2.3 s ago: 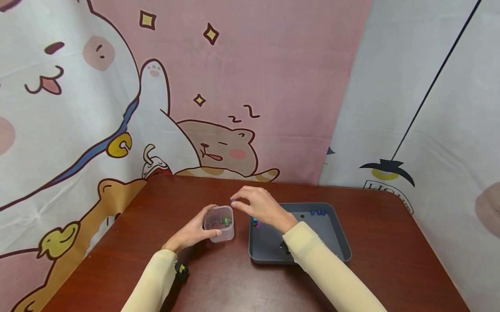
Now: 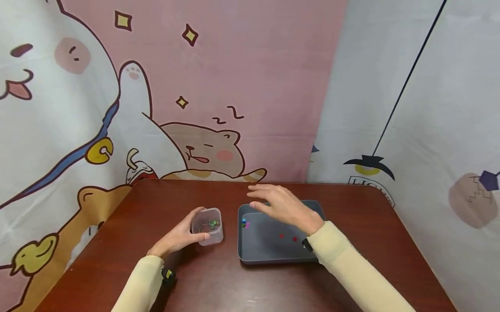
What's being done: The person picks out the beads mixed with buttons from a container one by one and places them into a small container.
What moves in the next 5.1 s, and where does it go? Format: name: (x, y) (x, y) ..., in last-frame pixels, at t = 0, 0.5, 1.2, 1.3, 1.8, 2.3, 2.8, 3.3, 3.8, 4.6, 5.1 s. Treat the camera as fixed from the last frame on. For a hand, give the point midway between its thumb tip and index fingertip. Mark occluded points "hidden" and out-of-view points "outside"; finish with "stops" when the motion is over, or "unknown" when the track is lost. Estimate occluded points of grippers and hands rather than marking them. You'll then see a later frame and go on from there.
left hand: (212, 222) (211, 219) (232, 196) (243, 196) (283, 200) (305, 210) (310, 213) (308, 213) (305, 213) (307, 215) (304, 207)
right hand: (255, 202) (306, 202) (330, 220) (330, 222) (330, 224) stops

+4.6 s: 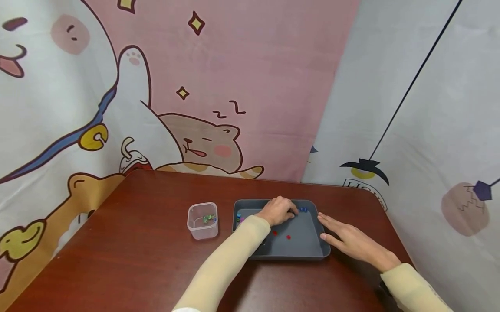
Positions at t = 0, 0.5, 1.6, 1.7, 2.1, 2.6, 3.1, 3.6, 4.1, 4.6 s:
blue bead: hidden (295, 206) (222, 193) (215, 195) (203, 206) (203, 216) hidden hidden hidden hidden
left hand: (302, 215) (301, 206) (228, 195) (222, 197) (209, 208) (209, 218) (205, 213) (207, 216) stops
right hand: (325, 228) (325, 228) (325, 229) (325, 228) (324, 227) (325, 227) (325, 228) (323, 220) (313, 213) (309, 211)

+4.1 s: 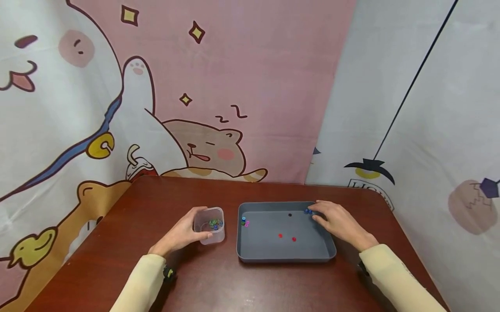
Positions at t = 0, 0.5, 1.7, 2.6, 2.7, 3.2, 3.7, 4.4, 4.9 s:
blue bead: (310, 211) (310, 211) hidden (306, 210) (307, 210) (309, 205) (296, 200) (262, 198) (237, 202)
right hand: (317, 214) (313, 213) (311, 216) (313, 212) (313, 212) (317, 207) (303, 201) (268, 200) (243, 205)

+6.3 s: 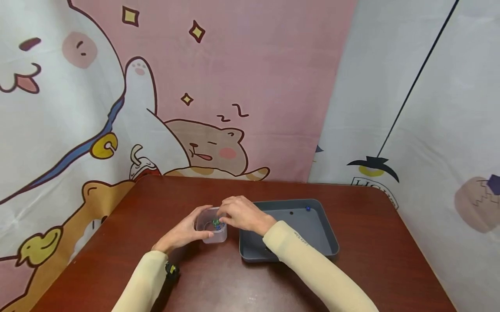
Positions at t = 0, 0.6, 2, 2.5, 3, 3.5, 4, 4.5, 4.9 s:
blue bead: (308, 209) (308, 209) (308, 209) (308, 209) (308, 209) (307, 211) (306, 204) (294, 194) (266, 192)
right hand: (224, 218) (265, 197) (315, 210) (314, 213) (313, 214) (314, 213) (313, 206) (300, 196) (272, 195)

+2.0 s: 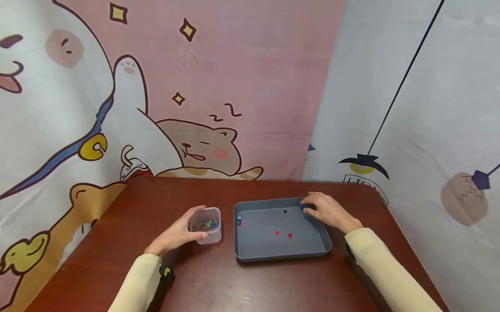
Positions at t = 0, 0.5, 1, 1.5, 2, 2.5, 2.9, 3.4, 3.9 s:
blue bead: (302, 207) (302, 207) (302, 207) (301, 209) (300, 202) (288, 193) (261, 192) (228, 200) (217, 208)
right hand: (308, 208) (307, 211) (307, 212) (307, 211) (306, 204) (294, 195) (266, 195) (233, 203) (221, 211)

